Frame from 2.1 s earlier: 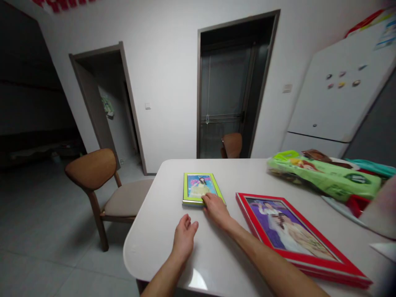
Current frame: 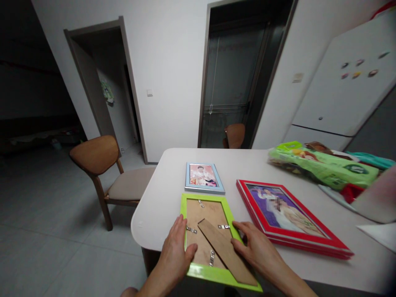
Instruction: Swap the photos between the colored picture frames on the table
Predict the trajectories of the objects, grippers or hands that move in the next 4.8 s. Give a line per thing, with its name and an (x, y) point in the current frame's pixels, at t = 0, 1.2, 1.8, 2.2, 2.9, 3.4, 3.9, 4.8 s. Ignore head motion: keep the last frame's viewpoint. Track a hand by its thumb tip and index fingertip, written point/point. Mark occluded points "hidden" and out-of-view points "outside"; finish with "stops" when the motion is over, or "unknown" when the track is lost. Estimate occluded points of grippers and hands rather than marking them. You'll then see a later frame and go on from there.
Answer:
green picture frame: (212, 237) (209, 233) (209, 234) (209, 235) (209, 235) (213, 240) (210, 240) (215, 255)
brown backing board with stand: (212, 235) (207, 231) (207, 233) (208, 232) (208, 235) (211, 238) (208, 237) (180, 219)
left hand: (192, 246)/(186, 219) (188, 240)/(184, 217) (189, 240)/(184, 217) (188, 240)/(184, 218) (188, 241)/(185, 218) (188, 243)/(185, 219) (188, 241)/(185, 218) (170, 216)/(171, 212)
right hand: (235, 236)/(230, 222) (191, 226)/(194, 230) (218, 256)/(203, 246) (211, 261)/(208, 258) (202, 206)/(200, 205) (202, 206)/(197, 203) (215, 238)/(211, 222) (213, 226)/(208, 212)

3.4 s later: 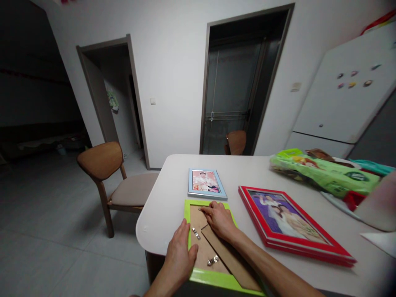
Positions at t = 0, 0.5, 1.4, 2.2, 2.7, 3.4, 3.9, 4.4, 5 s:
green picture frame: (217, 242) (214, 241) (219, 249) (219, 249) (219, 249) (219, 249) (217, 243) (227, 242) (223, 245)
brown backing board with stand: (215, 241) (212, 240) (185, 221) (199, 231) (182, 226) (164, 227) (147, 221) stops
cream paper insert with small picture: hidden hidden hidden (221, 233) (218, 235) (216, 239) (218, 239) (199, 233) (180, 235)
photo of girl in yellow dress: hidden hidden (220, 237) hidden hidden hidden hidden hidden (197, 214)
left hand: (193, 247)/(189, 223) (192, 246)/(189, 223) (176, 219)/(176, 216) (185, 226)/(189, 223) (170, 220)/(174, 219) (150, 222)/(146, 210) (211, 262)/(205, 232) (253, 279)/(227, 223) (205, 263)/(206, 226)
right hand: (205, 211)/(201, 209) (219, 243)/(214, 227) (216, 230)/(212, 216) (213, 224)/(204, 228) (224, 223)/(226, 233) (233, 230)/(236, 237) (236, 228)/(235, 213) (231, 216)/(235, 196) (234, 223)/(237, 207)

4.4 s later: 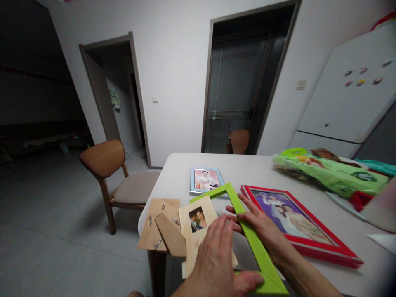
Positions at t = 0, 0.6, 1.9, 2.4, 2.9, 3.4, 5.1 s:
green picture frame: (232, 239) (227, 242) (229, 248) stops
cream paper insert with small picture: (202, 231) (183, 233) hidden hidden hidden hidden hidden
photo of girl in yellow dress: hidden (200, 212) (211, 210) (207, 222) (206, 213) (207, 219) (273, 248)
left hand: (257, 277)/(231, 221) (208, 260)/(209, 224) (194, 214)/(195, 205) (184, 209)/(195, 208) (189, 211)/(192, 205) (199, 224)/(203, 215) (242, 272)/(256, 261)
right hand: (235, 214)/(239, 194) (237, 222)/(240, 205) (226, 207)/(223, 198) (222, 211)/(217, 203) (224, 211)/(222, 204) (220, 214)/(218, 208) (237, 214)/(222, 212)

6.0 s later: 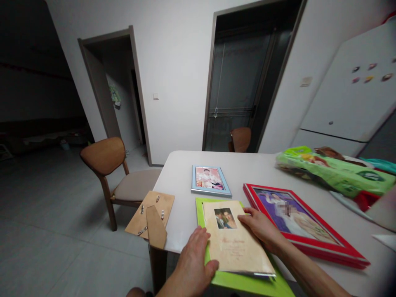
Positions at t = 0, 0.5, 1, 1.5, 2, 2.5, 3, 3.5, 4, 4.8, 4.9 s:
green picture frame: (233, 241) (232, 240) (231, 239) (231, 239) (231, 239) (229, 232) (224, 229) (219, 223) (221, 228) stops
brown backing board with stand: (152, 215) (152, 215) (151, 214) (156, 217) (215, 227) (229, 229) (224, 227) (219, 221) (221, 225) stops
cream paper insert with small picture: (235, 236) (231, 238) (229, 237) (232, 230) (239, 218) hidden hidden hidden hidden hidden hidden
left hand: (213, 265)/(209, 235) (218, 264)/(216, 247) (148, 247)/(155, 219) (136, 232)/(144, 221) (192, 240)/(202, 227) (222, 258)/(221, 238) (227, 279)/(220, 249) (217, 271)/(213, 246) (215, 273)/(211, 243) (215, 271)/(212, 245) (216, 271)/(212, 242)
right hand: (237, 216)/(234, 212) (235, 219)/(240, 221) (212, 225)/(209, 216) (200, 223)/(199, 216) (227, 258)/(219, 227) (253, 259)/(237, 236) (242, 243)/(231, 235) (232, 262)/(219, 247) (236, 236)/(227, 224) (239, 225)/(236, 227) (239, 223)/(236, 225)

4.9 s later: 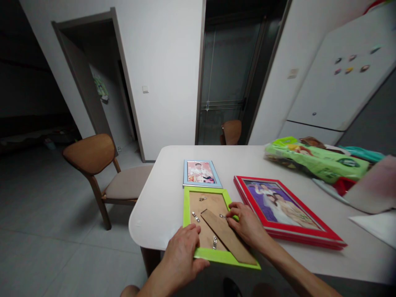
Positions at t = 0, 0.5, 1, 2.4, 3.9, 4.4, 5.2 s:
green picture frame: (212, 224) (210, 223) (212, 228) (226, 208) (281, 202) stops
photo of girl in yellow dress: hidden hidden hidden (228, 207) (281, 201) stops
light blue picture frame: (201, 172) (201, 172) (201, 172) (201, 172) (205, 207) (206, 206) (204, 222)
brown backing board with stand: hidden hidden hidden hidden hidden (205, 208) (203, 220)
left hand: (206, 268)/(203, 238) (206, 272)/(201, 234) (206, 275)/(203, 243) (251, 238)/(228, 218) (206, 256)/(202, 226) (201, 226)/(191, 209) (191, 256)/(184, 230)
right hand: (229, 217)/(226, 219) (201, 215)/(200, 218) (198, 207)/(197, 210) (246, 223)/(237, 210) (262, 242)/(252, 223) (226, 217)/(220, 200) (216, 239)/(203, 223)

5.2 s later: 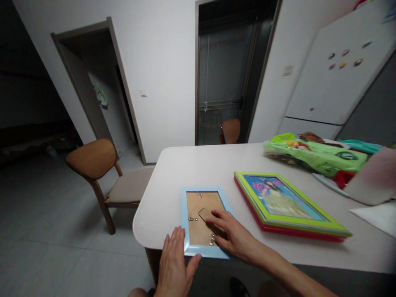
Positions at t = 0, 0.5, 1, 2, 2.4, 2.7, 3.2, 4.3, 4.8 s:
light blue picture frame: (206, 220) (207, 222) (207, 221) (210, 221) (210, 220) (210, 219) (207, 214) (209, 214) (216, 213)
brown backing board with stand: (205, 219) (205, 218) (206, 218) (208, 220) (209, 218) (208, 218) (206, 213) (160, 217) (160, 219)
left hand: (195, 254)/(187, 230) (210, 261)/(208, 250) (208, 262)/(205, 250) (209, 261)/(203, 247) (210, 258)/(204, 245) (210, 259)/(205, 245) (207, 252)/(205, 240) (150, 216)/(146, 203) (229, 241)/(216, 207)
right hand: (219, 237)/(205, 222) (208, 235)/(202, 233) (191, 215)/(191, 216) (215, 205)/(208, 199) (224, 210)/(217, 211) (224, 211)/(219, 205) (217, 229)/(219, 218) (230, 213)/(229, 201) (230, 206)/(232, 189)

